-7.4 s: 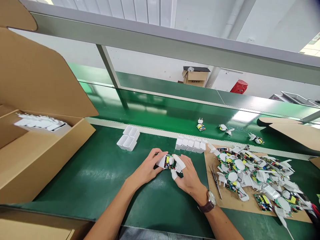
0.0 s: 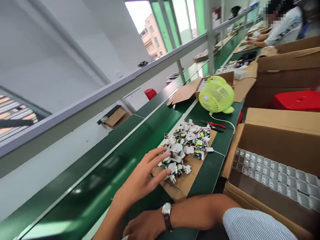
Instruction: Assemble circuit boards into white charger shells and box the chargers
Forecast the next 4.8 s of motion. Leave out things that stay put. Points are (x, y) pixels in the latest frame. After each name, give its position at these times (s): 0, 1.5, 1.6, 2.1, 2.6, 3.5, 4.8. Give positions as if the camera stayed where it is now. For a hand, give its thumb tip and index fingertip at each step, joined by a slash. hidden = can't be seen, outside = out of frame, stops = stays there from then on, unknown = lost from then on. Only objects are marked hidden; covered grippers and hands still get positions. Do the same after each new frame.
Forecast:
left hand: (167, 171)/(172, 156) outside outside outside outside/(97, 239) outside outside
right hand: outside outside (123, 239)/outside (124, 239)/outside outside/(108, 236) outside (131, 234)/(130, 228)

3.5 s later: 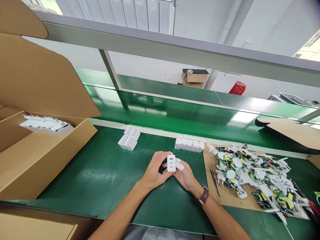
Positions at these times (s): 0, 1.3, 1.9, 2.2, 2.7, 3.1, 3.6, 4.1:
white charger shell: (171, 163) (164, 161) (163, 161) (160, 159) (165, 163) (167, 163) stops
metal tweezers: (214, 179) (214, 179) (202, 178) (185, 171) (186, 166) (186, 169) (186, 170) (182, 161)
left hand: (173, 168)/(172, 154) (170, 164)/(167, 151) (166, 163)/(166, 152) (160, 162)/(163, 151) (169, 163)/(168, 155) (169, 163)/(169, 155) stops
right hand: (175, 163)/(168, 161) (186, 174)/(182, 168) (213, 181)/(208, 174) (188, 171)/(182, 163) (180, 168)/(175, 168) (179, 168)/(174, 166) (178, 168)/(173, 166) (177, 166)/(178, 171)

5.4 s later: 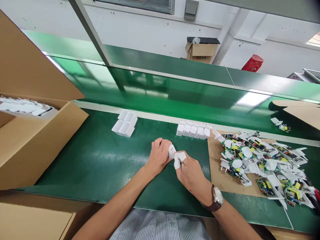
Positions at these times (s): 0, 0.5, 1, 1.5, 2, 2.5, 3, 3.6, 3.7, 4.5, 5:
white charger shell: (172, 151) (169, 151) (170, 152) (172, 155) (173, 155) (174, 155) (175, 155) (166, 150) (165, 150) (166, 154) (162, 147)
metal tweezers: hidden (197, 162) (190, 165) (190, 169) (189, 173) (188, 173) (187, 170) (199, 172) (203, 173) (205, 167) (201, 164)
left hand: (172, 151)/(171, 146) (168, 155)/(174, 141) (171, 156)/(175, 142) (175, 157)/(179, 143) (175, 156)/(179, 143) (174, 156)/(180, 144) (174, 156)/(182, 147) (175, 153)/(170, 143) (175, 154)/(169, 143) (177, 160)/(171, 142) (169, 148)/(165, 138)
right hand: (179, 160)/(174, 160) (187, 160)/(181, 158) (179, 163)/(173, 158) (179, 165)/(173, 160) (179, 168)/(173, 163) (179, 168)/(174, 164) (179, 165)/(174, 166) (192, 170)/(187, 166) (197, 169)/(193, 163) (203, 167)/(199, 157) (198, 174)/(198, 157)

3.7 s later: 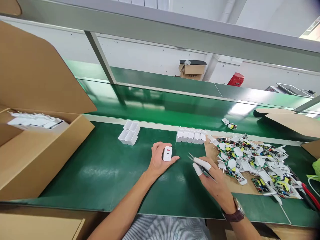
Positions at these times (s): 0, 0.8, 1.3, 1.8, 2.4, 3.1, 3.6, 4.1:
circuit board with white plug cap: hidden hidden hidden (167, 152) (174, 151) (171, 149) hidden hidden
white charger shell: (167, 153) (169, 156) (165, 149) (164, 154) (175, 152) (175, 152) (176, 157) (176, 156)
left hand: (177, 156)/(171, 147) (179, 161)/(173, 145) (171, 150)/(167, 142) (161, 140)/(172, 150) (169, 149)/(171, 145) (168, 148)/(164, 137) (178, 161)/(175, 147) (178, 161)/(175, 147)
right hand: (197, 167)/(193, 160) (202, 167)/(198, 158) (198, 174)/(197, 158) (173, 156)/(171, 149) (178, 157)/(175, 147) (177, 156)/(173, 151) (180, 153)/(174, 155) (181, 152)/(175, 154)

